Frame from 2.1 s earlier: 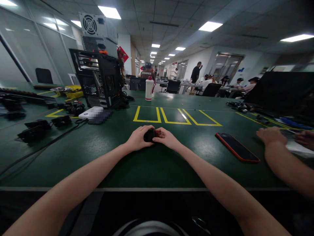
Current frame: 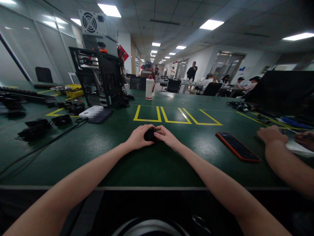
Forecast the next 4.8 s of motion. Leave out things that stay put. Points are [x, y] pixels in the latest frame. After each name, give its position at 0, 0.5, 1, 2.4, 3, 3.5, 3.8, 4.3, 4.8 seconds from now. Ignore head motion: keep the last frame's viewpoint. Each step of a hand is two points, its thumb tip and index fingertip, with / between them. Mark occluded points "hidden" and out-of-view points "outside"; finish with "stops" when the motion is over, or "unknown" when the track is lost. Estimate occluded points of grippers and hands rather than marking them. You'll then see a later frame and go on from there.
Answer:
right hand: [154, 134]/[154, 130] [153, 135]/[154, 137] [154, 139]/[155, 131] [155, 133]/[154, 132] [154, 136]/[154, 132] [155, 141]/[155, 134] [155, 137]/[154, 135] [155, 139]/[154, 134] [154, 136]/[154, 133]

